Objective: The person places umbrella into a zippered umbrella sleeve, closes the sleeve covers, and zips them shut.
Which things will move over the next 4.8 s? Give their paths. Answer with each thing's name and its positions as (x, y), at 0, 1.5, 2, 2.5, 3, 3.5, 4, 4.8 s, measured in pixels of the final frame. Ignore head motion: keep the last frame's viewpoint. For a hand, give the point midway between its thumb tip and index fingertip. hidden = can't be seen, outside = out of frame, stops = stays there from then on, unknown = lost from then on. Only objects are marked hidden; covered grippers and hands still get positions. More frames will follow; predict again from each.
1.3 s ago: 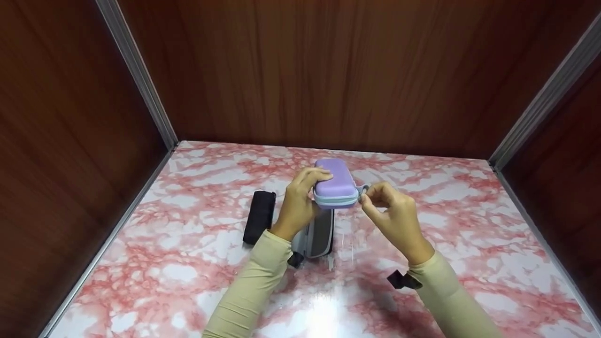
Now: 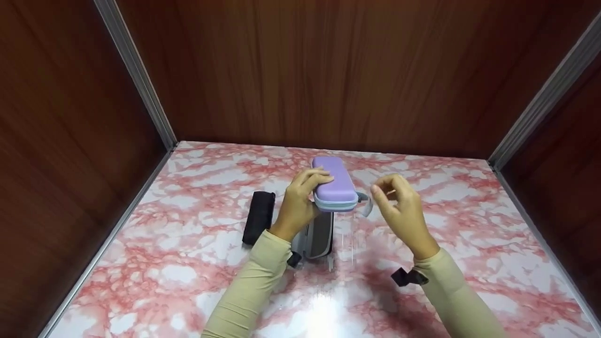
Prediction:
purple zippered case: (334, 185) (353, 188) (361, 193) (373, 212) (383, 229) (386, 237) stops
left hand: (336, 187) (338, 188) (348, 192) (366, 213) (378, 227) (381, 235) (383, 236) (382, 225)
right hand: (376, 185) (373, 185) (379, 192) (389, 213) (401, 228) (402, 235) (402, 237) (398, 220)

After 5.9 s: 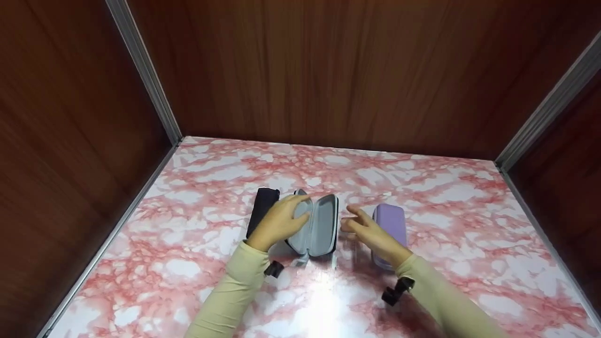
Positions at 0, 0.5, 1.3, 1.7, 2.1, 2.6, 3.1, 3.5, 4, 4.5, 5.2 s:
black zippered case with grey lining: (313, 225) (313, 224) (306, 222) (304, 222) stops
black folded umbrella: (262, 212) (262, 212) (262, 212) (262, 212) (262, 212) (265, 214) (265, 214) (268, 208) (293, 215) (297, 221) (293, 223)
left hand: (315, 202) (302, 213) (292, 215) (290, 216) (282, 206) (270, 208) (269, 206) (272, 199) (296, 206) (303, 211) (296, 209)
right hand: (351, 211) (340, 218) (327, 222) (322, 218) (322, 218) (320, 218) (321, 218) (320, 217) stops

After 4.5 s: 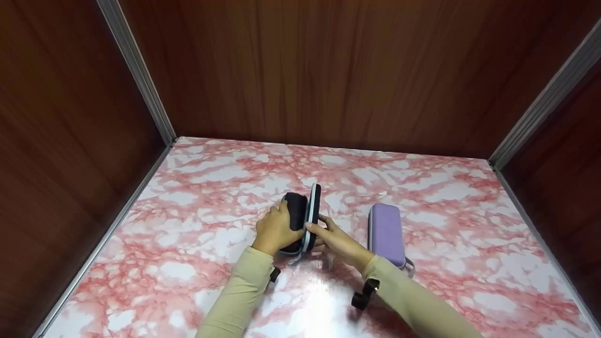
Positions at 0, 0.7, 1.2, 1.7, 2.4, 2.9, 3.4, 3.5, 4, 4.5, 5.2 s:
black zippered case with grey lining: (300, 223) (297, 223) (296, 222) (293, 219) (291, 221) (291, 222) (294, 222) (294, 221) (296, 217) (295, 213) (302, 210)
black folded umbrella: (293, 222) (289, 223) (289, 223) (280, 230) hidden hidden hidden hidden hidden hidden hidden
left hand: (299, 212) (292, 210) (287, 213) (287, 213) (285, 211) (290, 215) (291, 214) (291, 213) (292, 208) (292, 203) (296, 203)
right hand: (315, 217) (315, 214) (314, 210) (305, 216) (300, 222) (300, 223) (304, 220) (304, 220) (306, 218) (311, 213) (327, 210)

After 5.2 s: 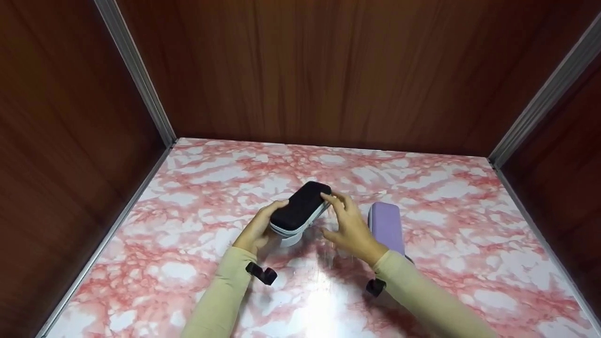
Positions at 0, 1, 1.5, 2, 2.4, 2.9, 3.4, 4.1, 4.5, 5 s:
black zippered case with grey lining: (301, 209) (314, 214) (318, 212) (321, 210) (326, 206) (326, 202) (326, 199) (334, 196) stops
left hand: (296, 202) (304, 203) (303, 196) (319, 215) (322, 204) (318, 198) (316, 195) (322, 192) (329, 194) (327, 192)
right hand: (326, 209) (334, 206) (337, 206) (340, 203) (345, 201) (347, 199) (343, 200) (329, 211) (326, 210) (335, 207)

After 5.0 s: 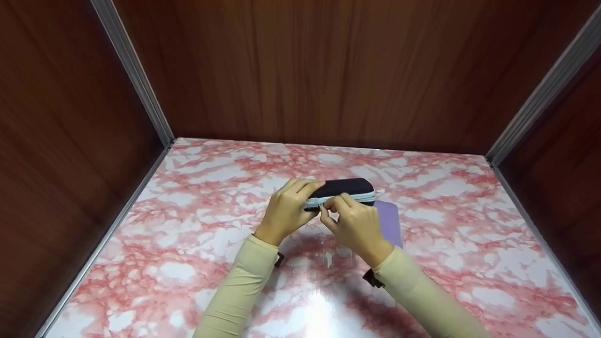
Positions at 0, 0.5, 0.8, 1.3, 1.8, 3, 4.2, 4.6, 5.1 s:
right hand: (333, 206) (335, 206) (336, 205) (340, 205) (342, 206) (350, 201) (355, 201) (362, 202) (366, 200)

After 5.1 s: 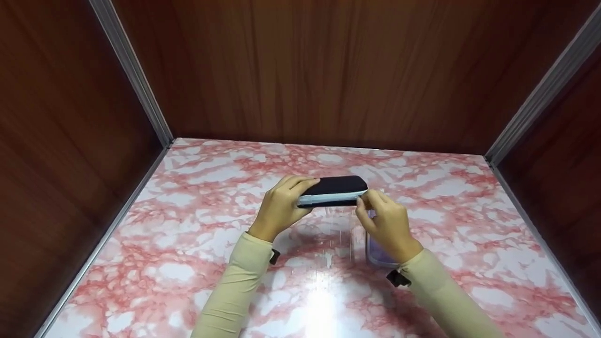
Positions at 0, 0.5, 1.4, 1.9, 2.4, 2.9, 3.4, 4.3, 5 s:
left hand: (322, 189) (323, 189) (320, 188) (319, 188) (319, 187) (319, 187) (317, 189) (326, 194) (337, 196)
right hand: (365, 200) (368, 201) (370, 198) (374, 195) (374, 194) (374, 192) (364, 189) (357, 198) (349, 199)

